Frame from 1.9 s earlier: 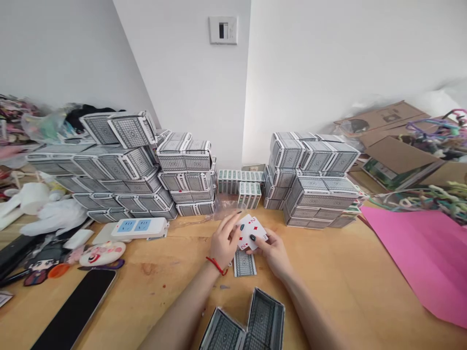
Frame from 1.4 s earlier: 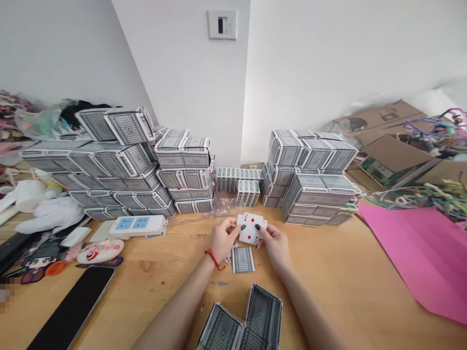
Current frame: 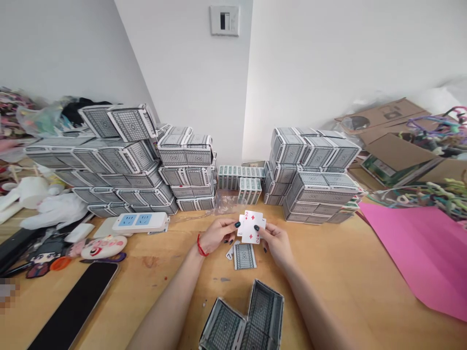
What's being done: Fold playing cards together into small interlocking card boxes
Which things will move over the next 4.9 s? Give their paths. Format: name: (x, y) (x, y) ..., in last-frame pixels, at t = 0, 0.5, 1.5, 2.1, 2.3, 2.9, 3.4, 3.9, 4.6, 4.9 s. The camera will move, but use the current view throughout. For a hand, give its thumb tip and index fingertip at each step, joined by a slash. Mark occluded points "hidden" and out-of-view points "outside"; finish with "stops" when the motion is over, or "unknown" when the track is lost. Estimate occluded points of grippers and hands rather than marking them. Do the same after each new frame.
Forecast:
right hand: (259, 228)/(255, 230) (258, 228)/(255, 232) (256, 229)/(254, 230) (256, 228)/(256, 229) (255, 228)/(255, 230) (251, 233)/(253, 236) (250, 233)/(252, 234) (257, 228)/(258, 229) (257, 227)/(254, 225) (254, 231)/(253, 227)

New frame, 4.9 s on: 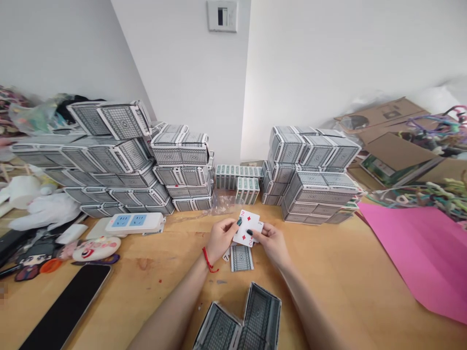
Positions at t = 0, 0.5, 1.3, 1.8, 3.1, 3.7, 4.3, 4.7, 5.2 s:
pair of playing cards with two of diamonds: (247, 228) (246, 228) (245, 226) (248, 226) (247, 229) (247, 227) (249, 231) (241, 236) (237, 232)
left hand: (241, 224)/(242, 230) (238, 223)/(237, 230) (237, 227)/(237, 231) (239, 230)/(240, 235) (238, 227)/(239, 233) (237, 222)/(239, 228) (241, 227)/(241, 235) (250, 233)/(249, 227) (249, 229)/(251, 225)
right hand: (251, 232)/(250, 228) (252, 229)/(247, 229) (251, 231)/(247, 231) (249, 232)/(248, 230) (249, 236)/(253, 239) (263, 224)/(254, 229) (255, 228)/(255, 236) (248, 233)/(249, 239) (241, 238)/(241, 244)

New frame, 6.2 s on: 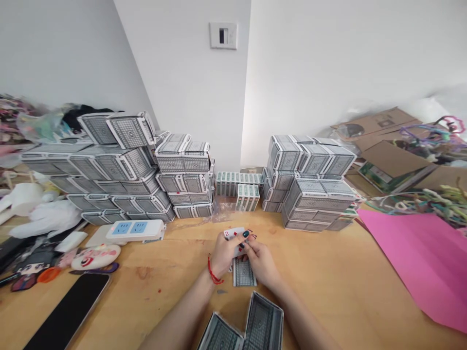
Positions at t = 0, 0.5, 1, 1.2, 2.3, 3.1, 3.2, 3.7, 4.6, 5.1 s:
pair of playing cards with two of diamonds: (237, 240) (237, 238) (237, 239) (237, 239) (247, 239) stops
left hand: (247, 234)/(252, 234) (249, 233)/(249, 235) (247, 233)/(249, 233) (247, 233)/(249, 235) (243, 233)/(241, 243) (241, 231)/(240, 241) (242, 232)/(241, 241) (241, 231)/(241, 235) (241, 232)/(241, 232) (240, 231)/(241, 228)
right hand: (243, 245)/(245, 258) (241, 245)/(245, 261) (242, 244)/(246, 258) (242, 245)/(249, 260) (254, 235)/(246, 251) (254, 235)/(250, 247) (254, 234)/(252, 248) (253, 235)/(248, 242) (255, 236)/(248, 232) (255, 235)/(248, 231)

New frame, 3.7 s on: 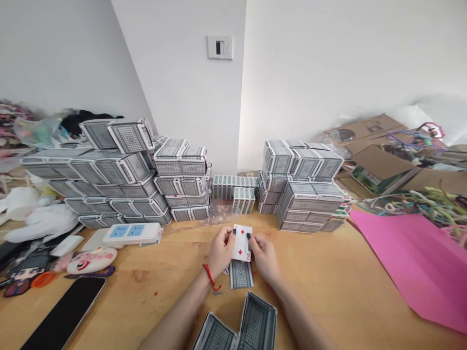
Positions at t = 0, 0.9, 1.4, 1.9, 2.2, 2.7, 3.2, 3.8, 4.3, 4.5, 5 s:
pair of playing cards with two of diamonds: (242, 243) (242, 244) (242, 243) (243, 244) (245, 245) (246, 247) (245, 249) (240, 255) (239, 250) stops
left hand: (237, 233)/(237, 237) (237, 234)/(237, 234) (236, 233)/(237, 230) (238, 235)/(237, 234) (240, 236)/(238, 234) (239, 238)/(240, 236) (237, 240)/(241, 238) (236, 243)/(240, 243) (239, 237)/(244, 233) stops
right hand: (249, 237)/(244, 244) (250, 237)/(244, 234) (250, 237)/(244, 233) (253, 237)/(246, 232) (254, 238)/(248, 235) (253, 239)/(248, 237) (251, 241)/(248, 238) (248, 239)/(246, 248) (248, 238)/(245, 246) stops

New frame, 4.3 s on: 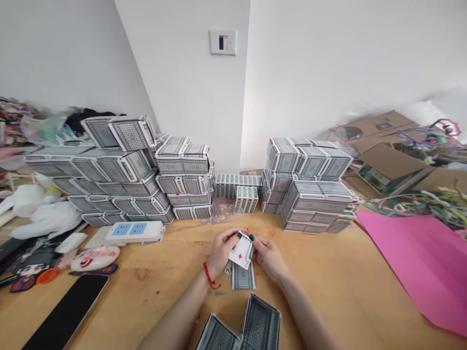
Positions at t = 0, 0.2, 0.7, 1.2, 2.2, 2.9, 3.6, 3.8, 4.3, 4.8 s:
pair of playing cards with two of diamonds: (242, 250) (243, 250) (241, 250) (240, 247) (238, 246) (244, 232) (243, 240) (242, 248) (245, 242) (245, 243)
left hand: (242, 237)/(247, 233) (245, 236)/(247, 236) (242, 236)/(244, 239) (243, 235)/(241, 240) (242, 234)/(242, 243) (242, 234)/(238, 225) (238, 232)/(240, 228) (240, 234)/(243, 234) (240, 235)/(243, 233) (239, 237)/(240, 238)
right hand: (252, 238)/(248, 246) (251, 237)/(247, 247) (250, 239)/(245, 247) (252, 238)/(242, 245) (242, 249)/(243, 263) (255, 235)/(247, 236) (253, 237)/(250, 239) (249, 240)/(247, 241) (253, 237)/(253, 239) (253, 239)/(251, 236)

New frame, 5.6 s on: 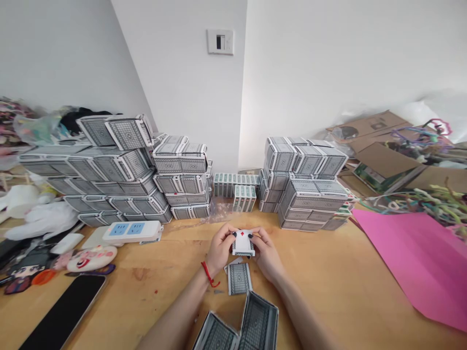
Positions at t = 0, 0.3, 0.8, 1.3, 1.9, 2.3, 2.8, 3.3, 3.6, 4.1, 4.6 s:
left hand: (236, 236)/(239, 237) (237, 238)/(239, 239) (236, 239)/(242, 239) (234, 236)/(240, 237) (238, 237)/(241, 225) (240, 235)/(241, 236) (241, 236)/(242, 239) (239, 236)/(241, 243) (241, 238)/(245, 237) (237, 234)/(240, 233) (240, 237)/(241, 235)
right hand: (251, 237)/(251, 237) (251, 238)/(252, 238) (251, 240)/(251, 238) (253, 240)/(250, 235) (250, 235)/(247, 238) (247, 238)/(244, 241) (245, 240)/(244, 247) (244, 241)/(244, 248) (245, 239)/(243, 244) stops

